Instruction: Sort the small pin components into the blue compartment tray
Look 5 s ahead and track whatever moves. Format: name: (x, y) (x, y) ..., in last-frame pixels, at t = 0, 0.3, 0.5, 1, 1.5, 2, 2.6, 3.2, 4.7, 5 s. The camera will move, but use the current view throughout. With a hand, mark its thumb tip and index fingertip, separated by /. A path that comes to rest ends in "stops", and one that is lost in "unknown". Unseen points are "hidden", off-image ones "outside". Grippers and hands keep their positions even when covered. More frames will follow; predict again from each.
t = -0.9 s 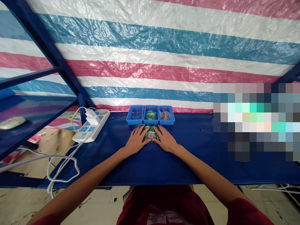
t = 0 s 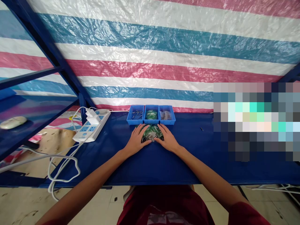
small metal pin: hidden hidden hidden hidden (147, 119) (151, 122) stops
left hand: (151, 140)/(149, 126) (147, 137)/(145, 136) (148, 138)/(147, 137) (150, 136)/(149, 137) (145, 115)/(146, 116) (148, 121)/(149, 120) (148, 123)/(148, 123) (147, 123)/(148, 123) (149, 126)/(150, 127) (149, 125)/(150, 127)
right hand: (154, 138)/(157, 125) (158, 134)/(158, 127) (158, 134)/(157, 128) (158, 134)/(157, 130) (157, 119)/(155, 119) (154, 124)/(153, 126) (155, 122)/(153, 124) (155, 124)/(152, 126) stops

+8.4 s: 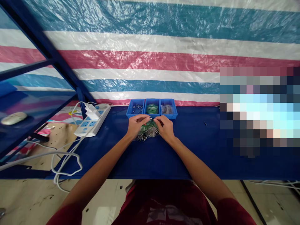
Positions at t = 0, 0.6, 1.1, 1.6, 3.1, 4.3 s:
small metal pin: (151, 119) (136, 109) hidden hidden hidden hidden
left hand: (150, 118)/(149, 118) (136, 109)/(136, 109) (147, 121)/(147, 121) (148, 122)/(149, 122) (149, 123)/(150, 121) (145, 118)/(147, 116)

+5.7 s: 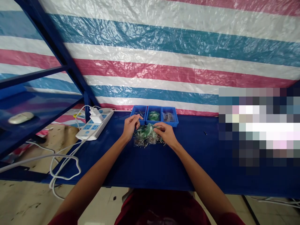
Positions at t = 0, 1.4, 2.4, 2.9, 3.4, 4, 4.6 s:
small green plastic bag: (149, 130) (150, 130) (154, 128) (153, 126) (151, 127) (153, 137) hidden
left hand: (140, 115)/(143, 120) (149, 125)/(150, 125) (153, 127)/(149, 129) (149, 123)/(151, 124) (148, 120)/(149, 124) (140, 117)/(142, 118) (150, 133)/(149, 129)
right hand: (153, 129)/(153, 128) (156, 126)/(155, 123) (160, 125)/(156, 122) (158, 126)/(156, 125) (157, 127)/(154, 126) (154, 132)/(155, 132) (160, 125)/(158, 125)

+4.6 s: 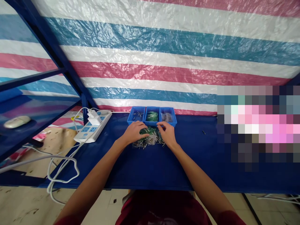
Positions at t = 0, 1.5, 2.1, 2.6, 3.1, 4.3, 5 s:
small green plastic bag: hidden (149, 131) (149, 125) stops
left hand: (149, 133)/(148, 130) (143, 131)/(142, 129) (144, 123)/(145, 124) (149, 125)/(147, 119) (151, 128)/(150, 129) (152, 128)/(151, 130) (149, 125)/(150, 123)
right hand: (159, 126)/(156, 125) (157, 126)/(155, 127) (152, 129)/(153, 128) (157, 128)/(152, 120) (156, 127)/(153, 123) (154, 127)/(155, 133) (155, 127)/(154, 128)

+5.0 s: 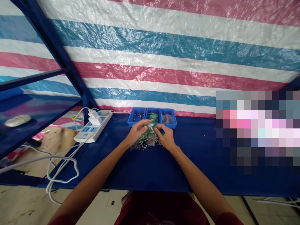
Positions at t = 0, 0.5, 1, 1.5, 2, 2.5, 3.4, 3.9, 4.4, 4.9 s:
small green plastic bag: (151, 127) (151, 127) (152, 126) (152, 127) (151, 127) (152, 117) stops
small metal pin: hidden hidden hidden hidden hidden hidden hidden (142, 128) (152, 127) (153, 127)
left hand: (150, 126)/(151, 124) (149, 125)/(151, 124) (148, 124)/(148, 121) (150, 127)/(149, 124) (148, 127)/(148, 124) (138, 118)/(140, 121) (143, 129)/(142, 130) (140, 129)/(140, 131) (149, 128)/(150, 129) (150, 128)/(150, 126)
right hand: (155, 128)/(154, 129) (157, 129)/(153, 128) (157, 129)/(153, 125) (156, 126)/(157, 125) (153, 127)/(154, 130) (157, 122)/(156, 124) (158, 127)/(156, 129) stops

